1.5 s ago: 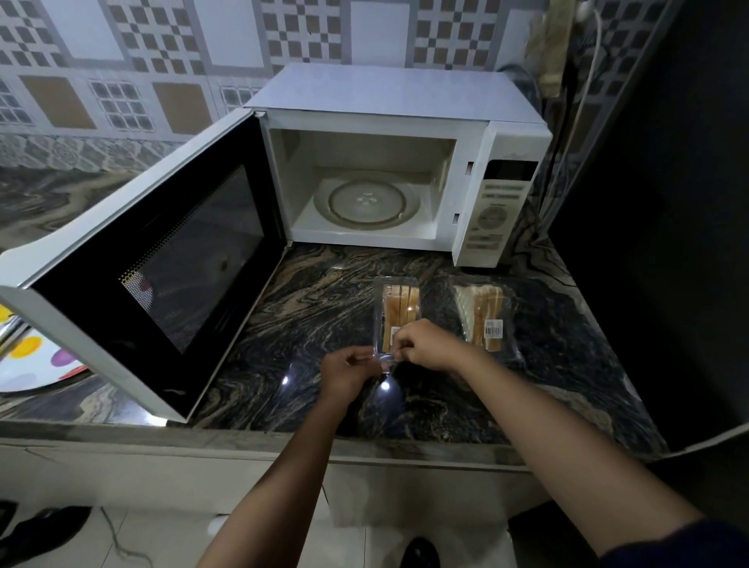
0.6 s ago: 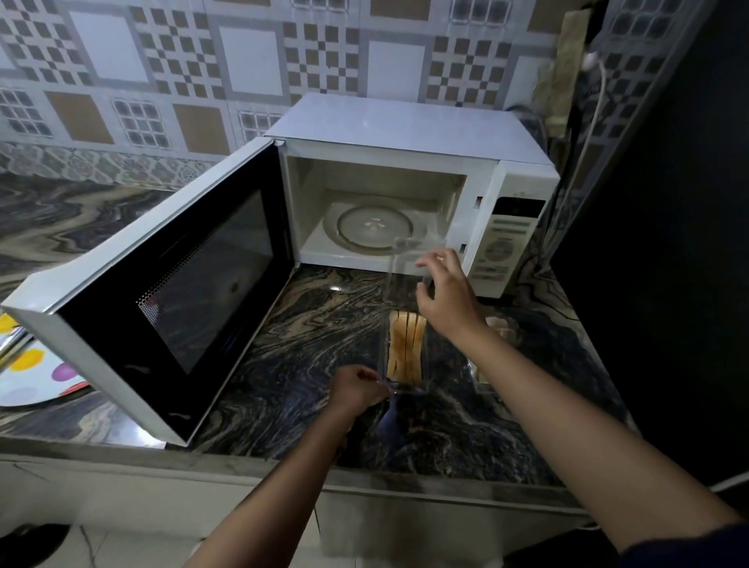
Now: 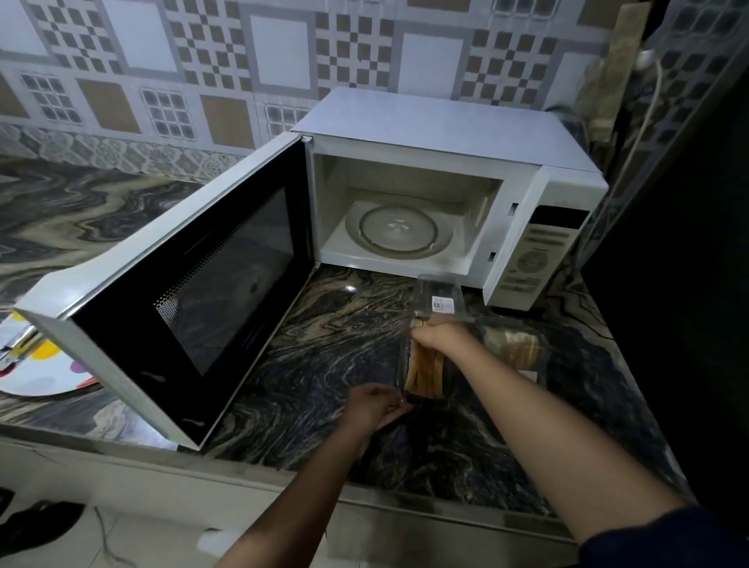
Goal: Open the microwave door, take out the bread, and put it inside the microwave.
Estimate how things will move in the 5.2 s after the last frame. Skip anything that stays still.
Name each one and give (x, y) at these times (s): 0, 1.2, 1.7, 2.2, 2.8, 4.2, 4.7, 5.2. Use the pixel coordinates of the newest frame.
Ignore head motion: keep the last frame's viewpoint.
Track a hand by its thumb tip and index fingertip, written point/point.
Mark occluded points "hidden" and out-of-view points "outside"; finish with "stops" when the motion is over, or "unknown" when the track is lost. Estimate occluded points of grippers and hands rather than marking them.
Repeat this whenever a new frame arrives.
triangular bread sandwich: (425, 365) (519, 368) (459, 264) (422, 232) (417, 226) (417, 216) stops
clear plastic sandwich box: (514, 355) (514, 355) (514, 355) (514, 355) hidden (517, 370) stops
left hand: (401, 400)/(403, 396) (396, 393)/(403, 391) (367, 351)/(358, 327) (373, 301)/(365, 280) (373, 302)/(366, 279) (470, 448)/(470, 430) (513, 423)/(496, 402) (510, 422)/(498, 411)
right hand: (414, 324)/(425, 325) (522, 333)/(543, 341) (460, 234)/(477, 241) (415, 198)/(427, 202) (399, 192)/(408, 200) (506, 417)/(506, 414) (524, 414)/(521, 416) (520, 409)/(519, 413)

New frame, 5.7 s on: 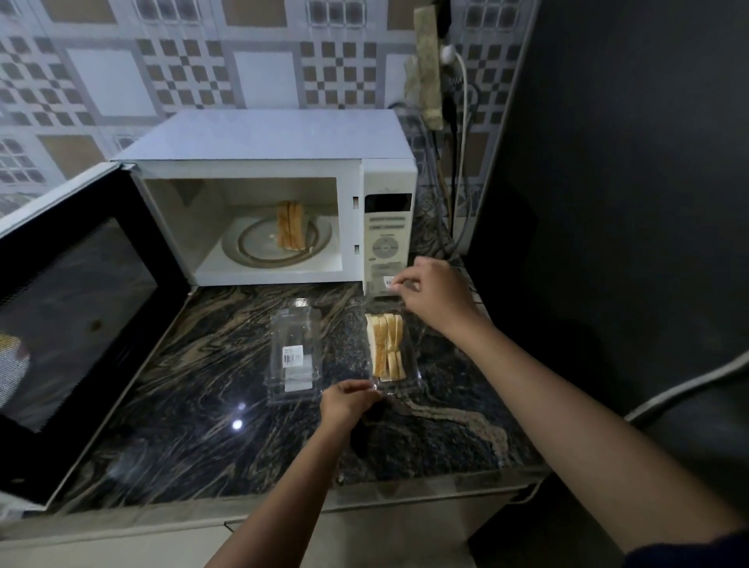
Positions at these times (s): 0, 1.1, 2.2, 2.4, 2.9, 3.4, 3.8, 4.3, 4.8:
triangular bread sandwich: (386, 345) (395, 343) (351, 288) (297, 282) (263, 248) (261, 232) stops
left hand: (381, 394)/(373, 387) (385, 388)/(385, 386) (326, 444)/(310, 407) (270, 441)/(255, 409) (237, 346)/(236, 333) (248, 324)/(245, 309) (250, 327)/(248, 314) (237, 325)/(239, 309) (250, 348)/(263, 358)
right hand: (395, 282)/(394, 282) (381, 335)/(401, 326) (330, 278)/(355, 277) (274, 273)/(303, 268) (239, 236)/(261, 240) (240, 208)/(265, 212) (241, 211)/(272, 203) (272, 222)/(282, 222) (305, 341)/(325, 343)

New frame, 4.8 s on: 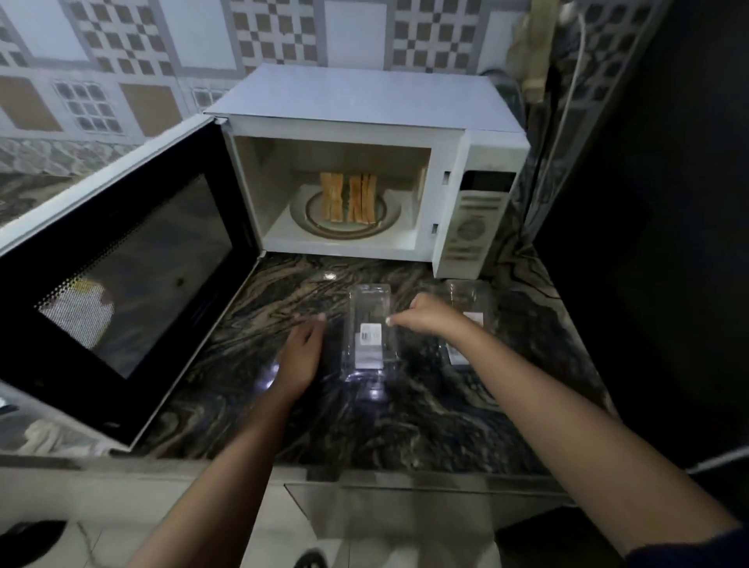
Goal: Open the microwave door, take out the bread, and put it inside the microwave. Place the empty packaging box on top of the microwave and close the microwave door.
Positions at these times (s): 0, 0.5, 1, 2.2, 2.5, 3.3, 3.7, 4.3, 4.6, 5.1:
clear plastic sandwich box: (370, 331) (367, 337) (365, 337) (368, 338) (368, 338) (370, 335) (371, 330) (330, 287) (307, 171) (331, 62)
clear plastic sandwich box: (467, 319) (467, 319) (467, 319) (464, 338) (466, 341) (458, 337) (441, 338) (434, 261) (464, 125) (440, 71)
left hand: (325, 320)/(335, 331) (341, 370)/(346, 376) (341, 375)/(347, 379) (439, 383)/(444, 382) (442, 382)/(444, 385) (394, 338)/(320, 312) (400, 365)/(358, 316) (368, 310)/(318, 272) (335, 202)/(296, 166) (351, 86)/(309, 60)
right hand: (385, 320)/(408, 324) (387, 375)/(385, 376) (384, 374)/(390, 378) (486, 380)/(489, 381) (488, 385)/(490, 390) (436, 355)/(487, 316) (432, 374)/(455, 313) (432, 301)/(452, 232) (450, 156)/(487, 103) (430, 88)/(452, 68)

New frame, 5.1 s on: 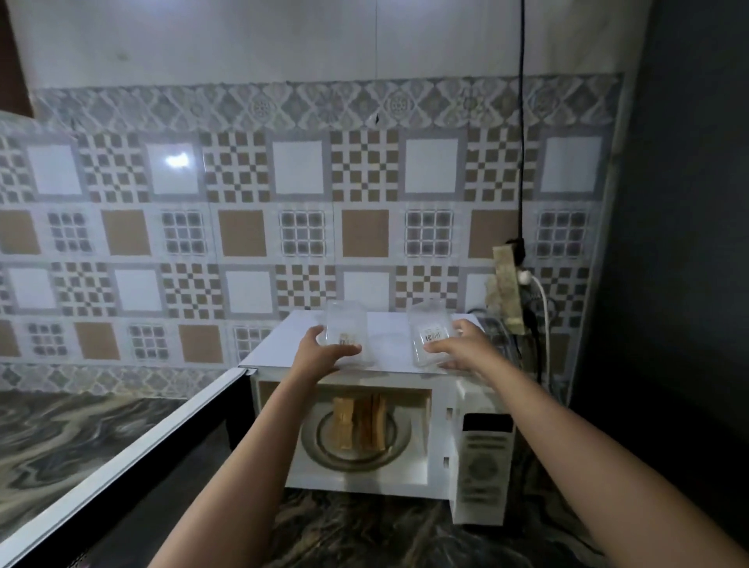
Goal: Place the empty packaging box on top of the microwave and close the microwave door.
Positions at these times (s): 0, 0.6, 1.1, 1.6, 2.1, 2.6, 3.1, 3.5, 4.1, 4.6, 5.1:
microwave door: (146, 498) (146, 498) (146, 498) (146, 498) (179, 510) (196, 534) (305, 486) (330, 458) (338, 443) (332, 439) (335, 436)
left hand: (359, 350)/(328, 326) (363, 337)/(344, 330) (351, 340)/(332, 339) (207, 413)/(204, 414) outside outside outside (437, 491)/(438, 482) (453, 462)/(456, 461) (448, 455)/(442, 473) (449, 449)/(444, 466)
right hand: (424, 347)/(440, 328) (418, 339)/(444, 328) (430, 337)/(450, 333) (381, 393)/(387, 380) outside outside (340, 505)/(326, 492) (432, 454)/(425, 415) (444, 414)/(471, 362) (446, 408)/(468, 372) (447, 403)/(468, 375)

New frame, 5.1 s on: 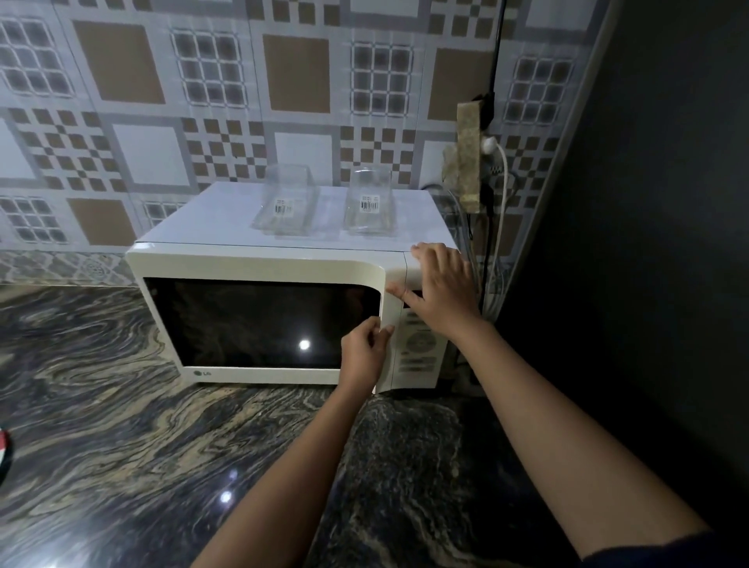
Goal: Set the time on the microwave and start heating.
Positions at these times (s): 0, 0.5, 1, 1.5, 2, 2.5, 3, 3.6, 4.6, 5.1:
left hand: (389, 326)/(382, 342) (389, 324)/(380, 340) (389, 325)/(382, 340) (390, 327)/(374, 345) (384, 334)/(380, 352) (349, 457)/(329, 425) (349, 456)/(332, 419) stops
right hand: (386, 280)/(413, 253) (426, 356)/(445, 324) (424, 351)/(448, 330) (421, 349)/(441, 341) (425, 344)/(446, 336) (424, 439)/(438, 411) (424, 441)/(435, 412) (424, 441)/(434, 411) (419, 369)/(437, 370) (433, 360)/(440, 364)

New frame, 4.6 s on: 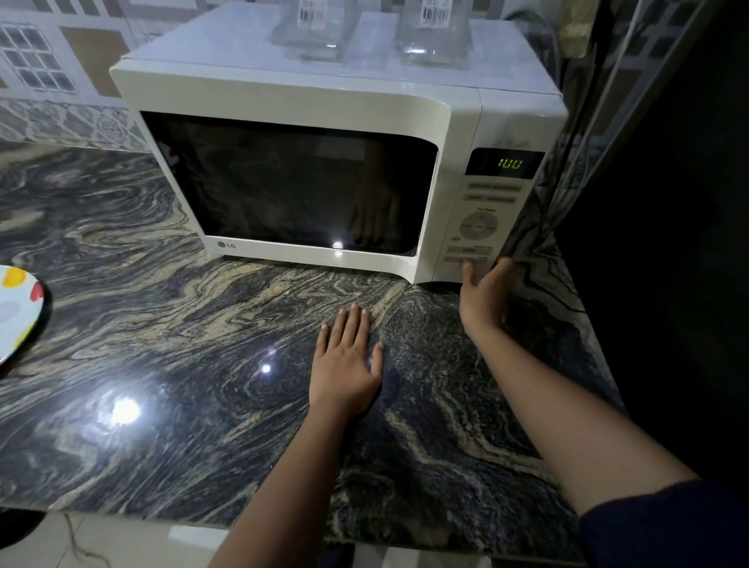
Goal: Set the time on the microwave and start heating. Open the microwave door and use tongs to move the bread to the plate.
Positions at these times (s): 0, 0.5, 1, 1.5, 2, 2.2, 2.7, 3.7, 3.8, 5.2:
microwave door: (298, 178) (298, 178) (298, 178) (298, 178) (289, 180) (292, 182) (288, 203) (180, 278) (131, 299) outside
left hand: (379, 339)/(363, 302) (379, 339)/(365, 304) (407, 243)/(409, 236) (427, 178)/(442, 187) (445, 178)/(443, 195) (439, 181)/(438, 194) (432, 228)/(420, 241) (303, 405)/(232, 350) (237, 435)/(176, 372) outside
right hand: (467, 262)/(488, 265) (489, 251)/(495, 257) (521, 106)/(531, 76) (497, 112)/(498, 97) (499, 105)/(498, 89) (496, 108)/(499, 78) (500, 108)/(500, 73) (231, 339)/(242, 268) (127, 387)/(152, 307) outside

